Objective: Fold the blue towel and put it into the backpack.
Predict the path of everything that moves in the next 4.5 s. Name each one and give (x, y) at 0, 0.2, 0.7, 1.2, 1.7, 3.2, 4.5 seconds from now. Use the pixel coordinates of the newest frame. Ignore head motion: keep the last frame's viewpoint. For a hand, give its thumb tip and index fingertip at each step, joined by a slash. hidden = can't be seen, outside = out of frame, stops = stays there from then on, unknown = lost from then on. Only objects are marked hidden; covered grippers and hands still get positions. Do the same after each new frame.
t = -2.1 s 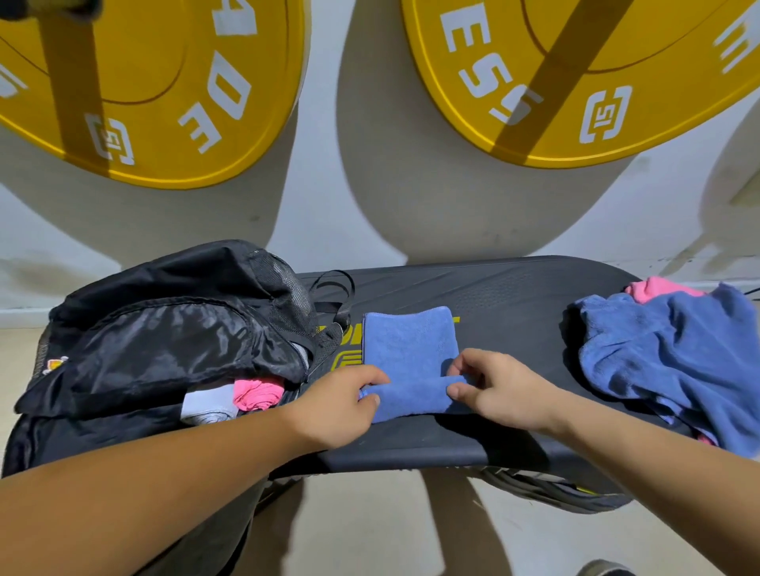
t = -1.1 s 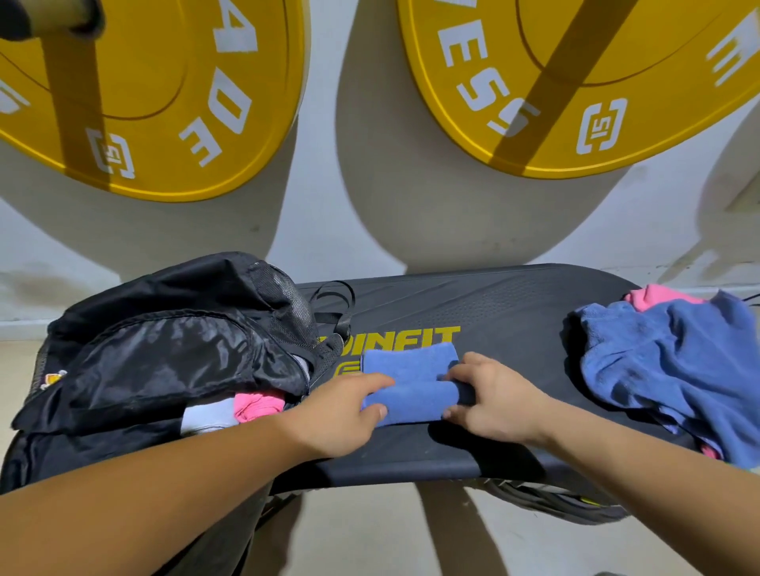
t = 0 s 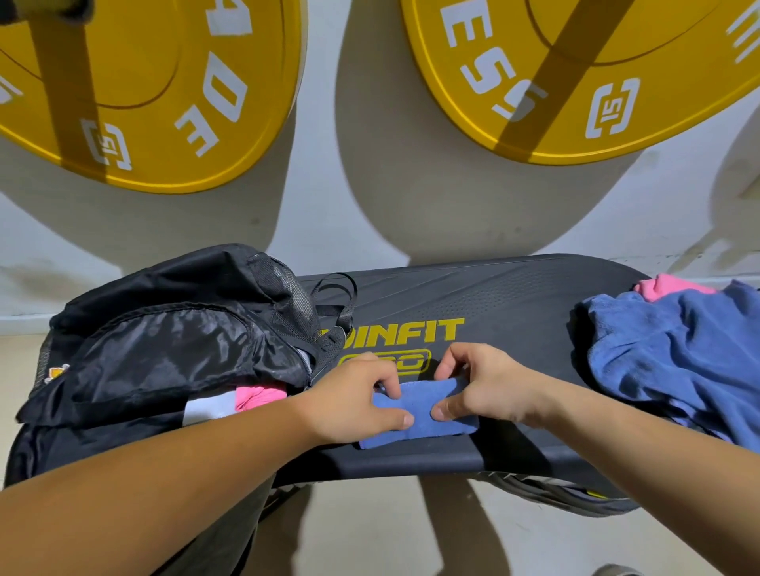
blue towel: (420, 413) (413, 441) (244, 426) (125, 465) (155, 455) (163, 417) (163, 417)
blue towel: (679, 354) (679, 354) (679, 354) hidden hidden (730, 350) hidden
black and grey backpack: (164, 380) (164, 380) (164, 380) (181, 429) (199, 421) (182, 372) (182, 372)
left hand: (411, 419)/(397, 396) (410, 448)/(389, 416) (214, 464)/(210, 411) (74, 477)/(81, 488) (118, 483)/(129, 468) (524, 420)/(528, 411) (364, 380)/(365, 399)
right hand: (435, 416)/(442, 384) (431, 430)/(429, 397) (238, 403)/(226, 367) (170, 397)/(179, 367) (215, 368)/(228, 357) (652, 342)/(655, 329) (379, 147)/(417, 224)

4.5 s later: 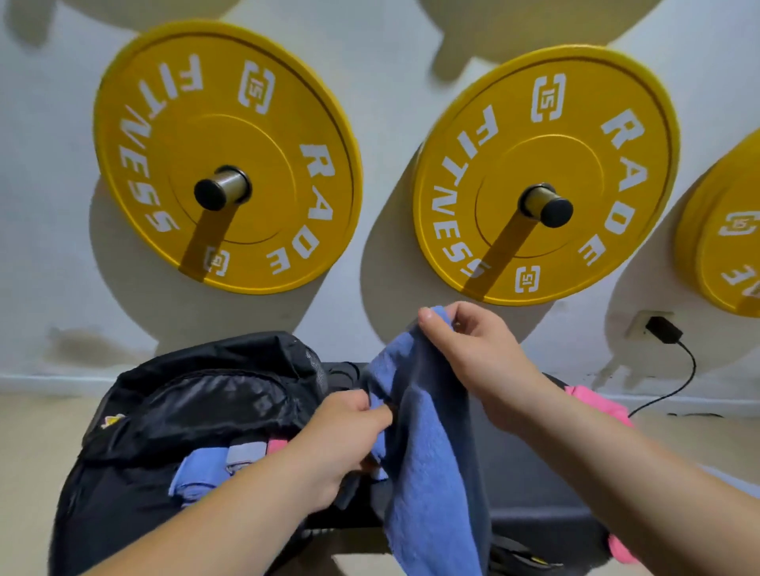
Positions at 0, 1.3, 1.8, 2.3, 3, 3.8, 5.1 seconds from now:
blue towel: (427, 445) (429, 449) (436, 454) (398, 487) (411, 460) (409, 441) (409, 467)
left hand: (393, 411)/(392, 423) (340, 424)/(363, 431) (373, 407)/(395, 420) (414, 424)/(425, 430) (344, 377)/(353, 383) (370, 365)/(386, 367) (419, 422)/(419, 412)
right hand: (418, 309)/(428, 337) (488, 376)/(498, 398) (483, 411)/(476, 413) (423, 434)/(436, 447) (469, 420)/(481, 436) (447, 423)/(461, 444) (423, 410)/(424, 421)

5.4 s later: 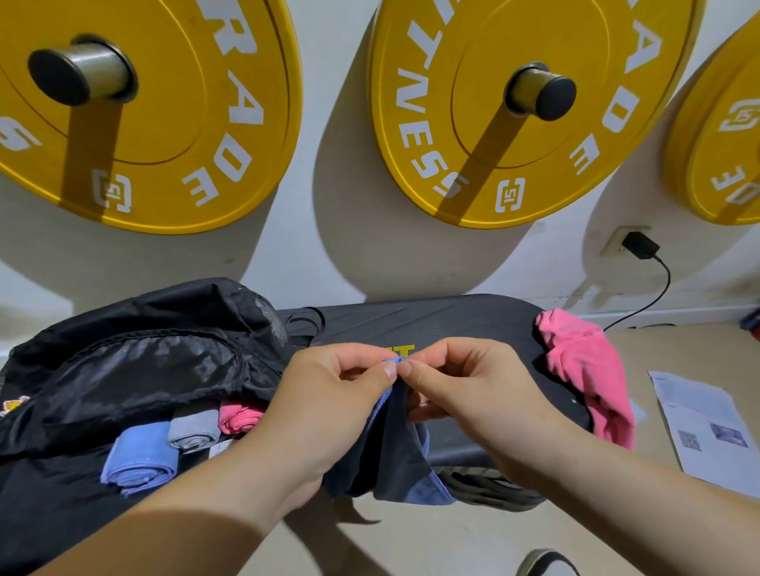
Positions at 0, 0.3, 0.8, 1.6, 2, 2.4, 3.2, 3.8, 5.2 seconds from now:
blue towel: (394, 442) (400, 444) (387, 428) (369, 408) (394, 403) (416, 391) (428, 263) (412, 411) (405, 418)
left hand: (393, 362)/(407, 359) (406, 385)/(414, 362) (374, 351)/(387, 349) (304, 296)/(316, 294) (290, 293)/(300, 292) (292, 297)/(297, 301) (292, 231)/(303, 230) (301, 431)/(304, 441) (340, 392)/(339, 382)
right hand: (402, 366)/(403, 380) (425, 397)/(387, 387) (412, 378)/(401, 360) (455, 432)/(491, 430) (507, 384)/(516, 387) (554, 310)/(553, 320) (568, 236)/(561, 239) (530, 440)/(539, 446) (464, 386)/(474, 383)

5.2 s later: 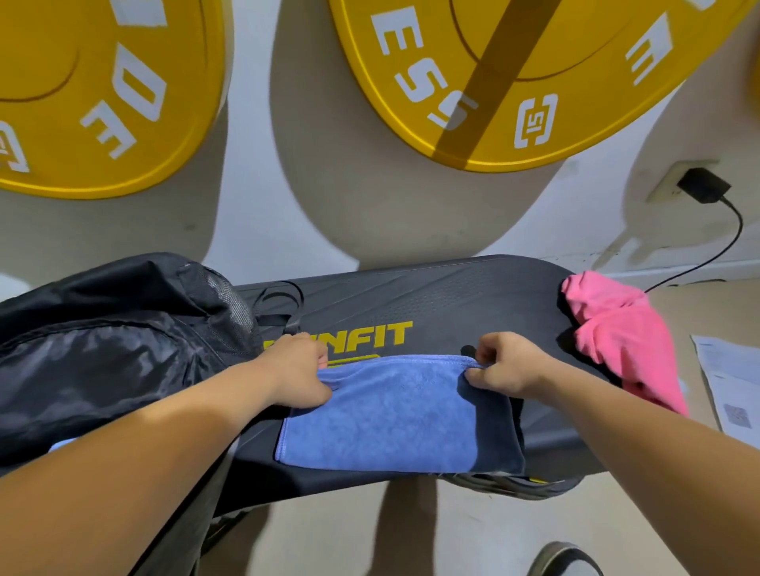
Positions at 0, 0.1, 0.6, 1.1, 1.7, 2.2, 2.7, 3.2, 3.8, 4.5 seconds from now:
blue towel: (398, 416) (396, 412) (386, 400) (395, 376) (386, 381) (384, 372) (380, 369) (381, 363) (375, 376) (376, 386)
left hand: (319, 386)/(316, 375) (316, 375)/(319, 361) (306, 332)/(317, 315) (361, 308)/(373, 285) (356, 491)/(361, 464) (348, 438)/(345, 448) (335, 477)/(349, 470) (352, 431)/(363, 422) (329, 458)/(344, 458) (332, 437)/(339, 429)
right hand: (470, 374)/(484, 370) (475, 374)/(481, 365) (475, 380)/(482, 384) (451, 410)/(470, 435) (403, 480)/(416, 457) (423, 435)/(425, 438) (425, 412)/(429, 418) (436, 424)/(430, 420) (424, 407)/(432, 411) (424, 404)/(427, 409)

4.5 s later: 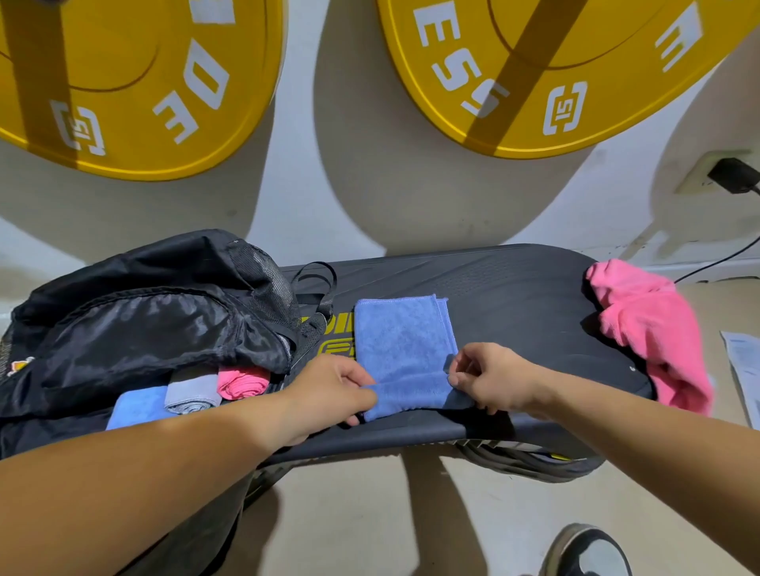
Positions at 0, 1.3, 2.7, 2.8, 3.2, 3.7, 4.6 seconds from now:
blue towel: (406, 356) (403, 364) (408, 368) (409, 373) (416, 391) (330, 379) (101, 444)
black and grey backpack: (142, 374) (142, 374) (142, 374) (142, 374) (142, 374) (142, 374) (189, 406)
left hand: (365, 400)/(371, 394) (366, 376)/(366, 369) (379, 361)/(374, 347) (382, 372)/(375, 355) (398, 413)/(389, 381) (311, 403)/(329, 358) (71, 469)/(84, 476)
right hand: (451, 376)/(454, 380) (434, 362)/(439, 358) (435, 366)/(434, 351) (434, 367)/(434, 353) (445, 406)/(447, 373) (341, 385)/(335, 352) (164, 372)/(180, 352)

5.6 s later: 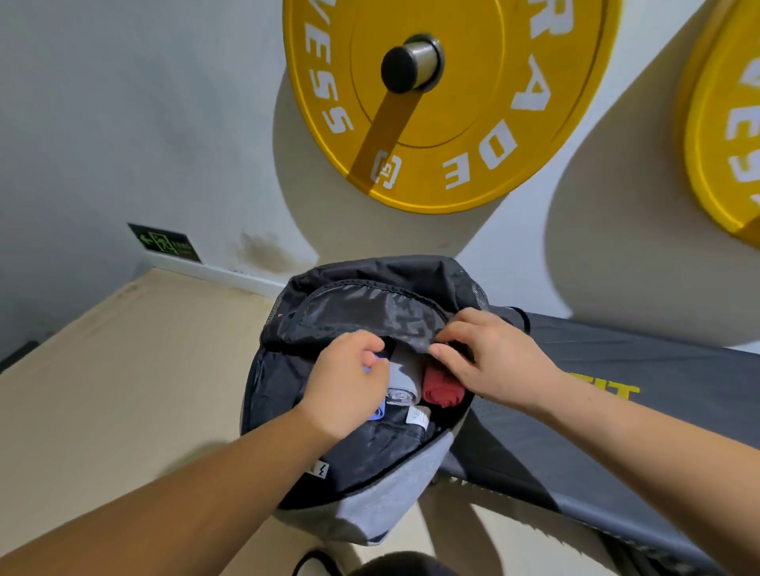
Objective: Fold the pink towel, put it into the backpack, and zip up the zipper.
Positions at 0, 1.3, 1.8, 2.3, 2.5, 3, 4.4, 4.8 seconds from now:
black and grey backpack: (362, 394) (349, 353) stops
left hand: (376, 360)/(382, 351) (735, 507)/(739, 515) (710, 476)/(713, 461) (698, 412)/(733, 417) (679, 396)/(741, 403) (639, 427)/(665, 436) (730, 442)/outside (618, 341)/(633, 351)
right hand: (432, 345)/(438, 348) outside outside outside outside outside outside/(759, 448) outside

